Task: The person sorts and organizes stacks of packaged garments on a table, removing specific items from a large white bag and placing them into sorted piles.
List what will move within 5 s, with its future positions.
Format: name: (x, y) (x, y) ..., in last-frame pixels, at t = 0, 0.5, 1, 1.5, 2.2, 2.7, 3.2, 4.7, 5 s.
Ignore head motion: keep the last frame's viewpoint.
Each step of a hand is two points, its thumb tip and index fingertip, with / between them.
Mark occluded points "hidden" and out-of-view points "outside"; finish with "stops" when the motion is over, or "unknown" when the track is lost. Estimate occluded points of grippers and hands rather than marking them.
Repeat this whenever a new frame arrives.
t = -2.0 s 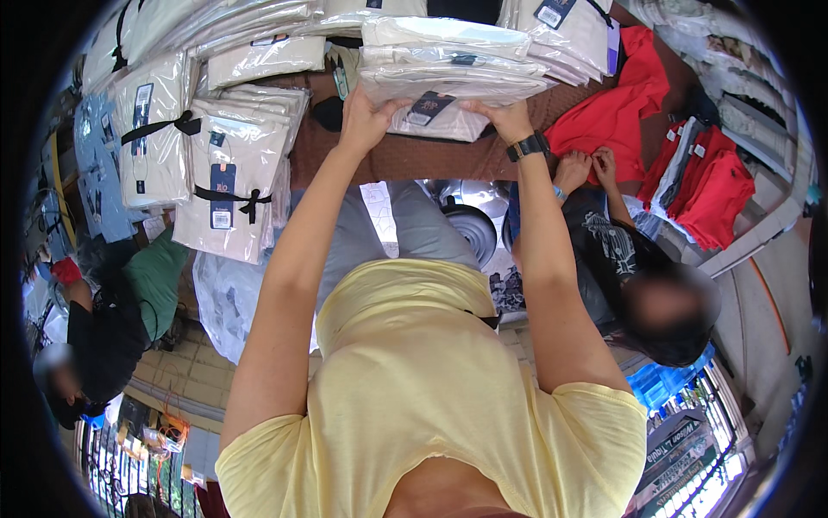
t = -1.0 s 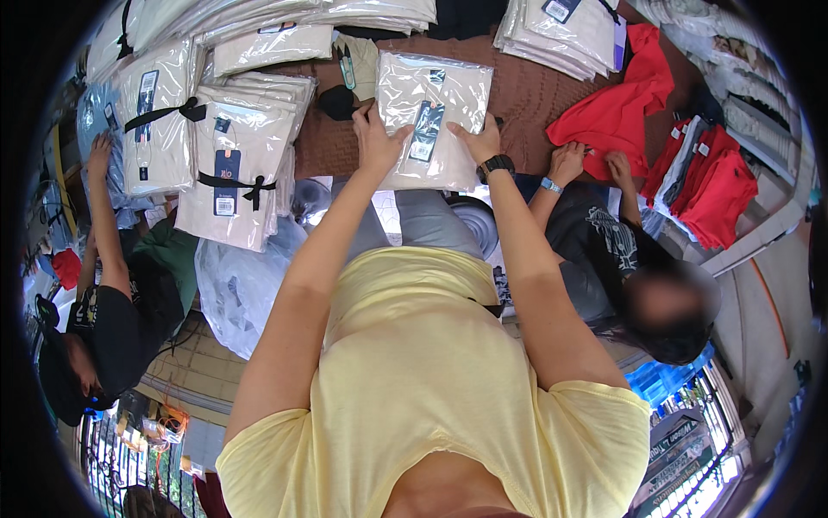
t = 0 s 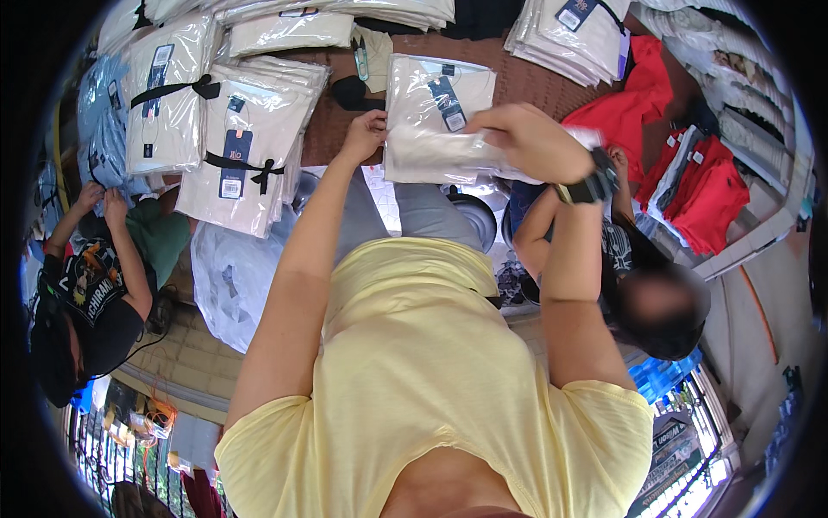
stack of packaged cream shirts: (437, 110) (440, 125) (442, 120) (446, 117) (465, 116) (459, 114) (459, 114) (451, 118) (440, 120)
left hand: (396, 133)/(393, 117) (387, 135)/(389, 115) (394, 117)/(382, 104) (415, 141)/(384, 120) (431, 131)/(403, 108) (390, 105)/(388, 101) (412, 117)/(408, 104) (411, 104)/(409, 106) (408, 101)/(408, 103)
right hand: (491, 138)/(473, 130) (414, 131)/(411, 116) (476, 125)/(492, 115) (504, 132)/(510, 131) (538, 138)/(538, 136) (514, 133)/(523, 133) (409, 126)/(422, 124) (441, 73)/(439, 54) (419, 75)/(414, 63)

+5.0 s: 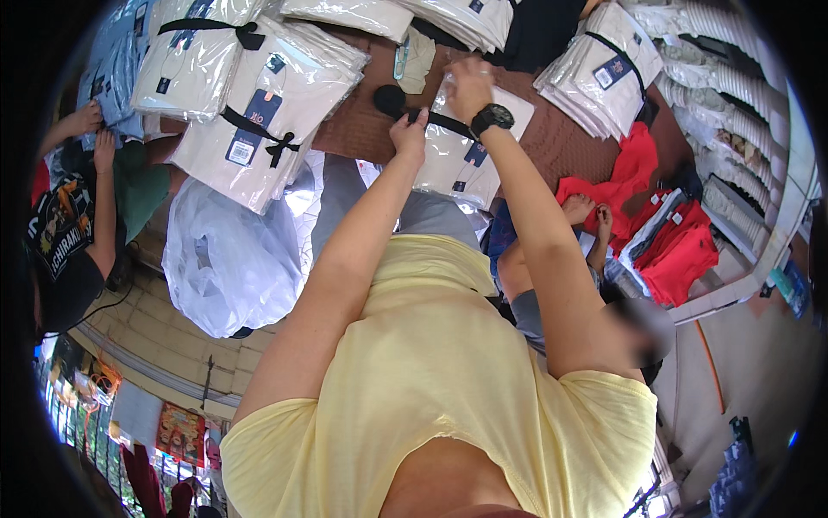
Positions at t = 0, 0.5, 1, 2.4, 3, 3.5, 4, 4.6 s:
left hand: (427, 111)/(425, 113) (428, 118)/(424, 116) (425, 114)/(415, 113) (396, 134)/(396, 130) (414, 133)/(407, 131) stops
right hand: (446, 89)/(444, 76) (408, 103)/(416, 98) (432, 117)/(435, 108) (459, 129)/(463, 117) (428, 132)/(431, 121) (419, 124)/(427, 119) (430, 124)/(440, 119) (422, 134)/(429, 124)

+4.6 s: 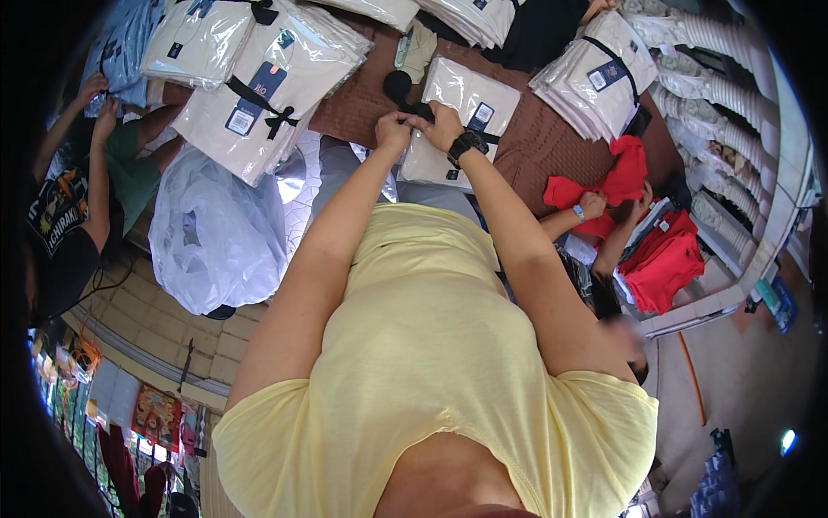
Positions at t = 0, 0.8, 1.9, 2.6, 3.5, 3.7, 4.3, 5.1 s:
left hand: (412, 119)/(408, 120) (413, 112)/(408, 111) (417, 107)/(412, 107) (413, 106)/(404, 90) (417, 101)/(412, 98) (422, 108)/(417, 102) (418, 108)/(420, 109) (392, 104)/(394, 101)
right hand: (418, 122)/(426, 113) (432, 118)/(434, 116) (425, 111)/(426, 100) (425, 108)/(426, 102) (428, 107)/(434, 96) stops

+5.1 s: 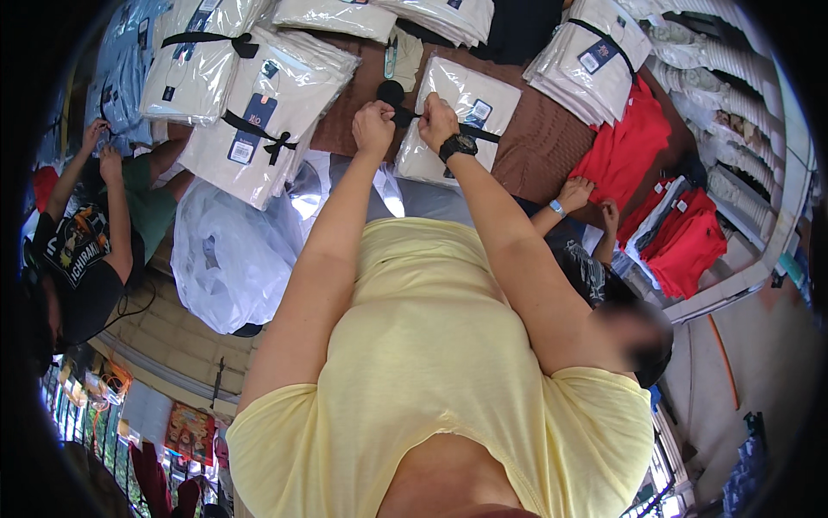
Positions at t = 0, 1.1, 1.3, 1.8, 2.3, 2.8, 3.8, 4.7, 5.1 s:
black ribbon roll: (391, 93) (391, 93) (391, 93) (391, 93) (391, 93) (391, 93) (391, 93) (378, 85) (281, 92)
small thread snips: (391, 61) (439, 83) (420, 131) (406, 133) (406, 130) (407, 132) (410, 134) (400, 58) (392, 61)
left hand: (388, 114)/(390, 111) (405, 122)/(404, 115) (403, 118)/(402, 115) (401, 120)/(400, 119) (399, 121)/(400, 119) (401, 122)/(401, 119) (401, 126)/(400, 122) (377, 114)/(390, 83) (300, 101)/(274, 68)
right hand: (427, 117)/(429, 107) (428, 88)/(438, 93) (421, 130)/(414, 132) (410, 114)/(401, 134) (409, 110)/(407, 131) (408, 110)/(408, 133) (409, 113)/(407, 137) (398, 65)/(404, 52) (453, 100)/(474, 84)

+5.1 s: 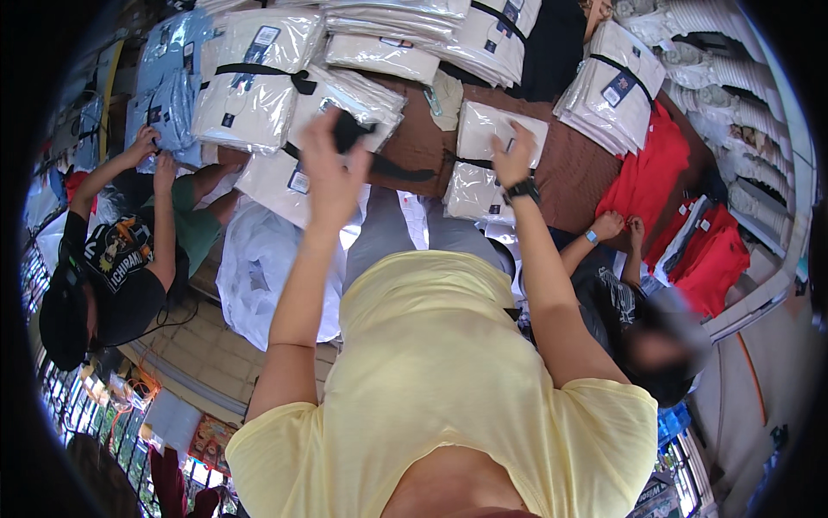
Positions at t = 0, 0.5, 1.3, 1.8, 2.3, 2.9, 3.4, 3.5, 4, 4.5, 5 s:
stack of packaged cream shirts: (493, 163) (493, 160) (532, 171) (518, 11) (524, 26) (516, 56) stops
black ribbon roll: (344, 131) (239, 77) (230, 86) stops
large white plastic bag: (265, 272) (265, 272) (265, 272) (265, 272) (265, 272) (265, 272) (292, 287) (289, 292) (300, 277) (273, 356) (294, 362)
left hand: (360, 140)/(337, 108) (248, 83)/(220, 58) (402, 191)/(397, 172) (386, 199)/(382, 182) (396, 222)/(390, 207) (312, 258)/(278, 260) (349, 285)/(325, 262) (348, 293)/(331, 272) (284, 323)/(279, 324) (281, 410)/(276, 393) (270, 462)/(245, 447)
right hand: (491, 138)/(509, 122) (503, 183)/(536, 181) (554, 193)/(554, 179) (542, 30)/(559, 32) (519, 37)/(555, 34) (479, 152)/(490, 126) (299, 313)/(293, 312) (293, 303)/(289, 302) (321, 308)/(313, 287) (249, 349)/(221, 340) (269, 381)/(256, 390)

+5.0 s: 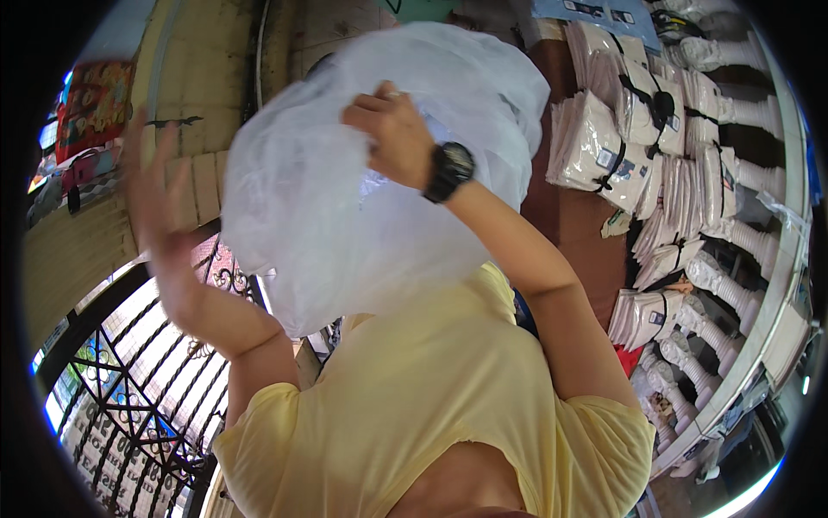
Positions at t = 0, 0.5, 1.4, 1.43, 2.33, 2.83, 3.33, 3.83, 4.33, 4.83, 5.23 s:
large white plastic bag: (382, 168) (383, 147) (414, 144) (405, 151) (375, 139) (386, 104) stops
packaged light blue shirt: hidden hidden hidden hidden (361, 117) (470, 180) (553, 225) (567, 275) (572, 236) (580, 233) (578, 214)
packaged light blue shirt: hidden hidden hidden hidden hidden (472, 187) (553, 228) (567, 277) (552, 289) (580, 296) (574, 246)
left hand: (260, 209)/(231, 124) (314, 158)/(286, 118) (387, 165)/(380, 147) (388, 179)/(379, 164) (333, 98)/(336, 95) (403, 137)/(420, 139) (533, 192)/(546, 163) (590, 237)/(578, 241) (594, 210)/(583, 200) (616, 221)/(620, 213) (580, 218)/(587, 200)
right hand: (378, 141)/(354, 119) (436, 158)/(497, 141) (398, 145)/(405, 144) (398, 146)/(409, 147) (375, 136)/(379, 129) (537, 208)/(539, 194) (591, 300)/(576, 264) (557, 302)/(552, 298) (545, 303)/(545, 303) (572, 316)/(570, 311) (557, 263)/(562, 277)

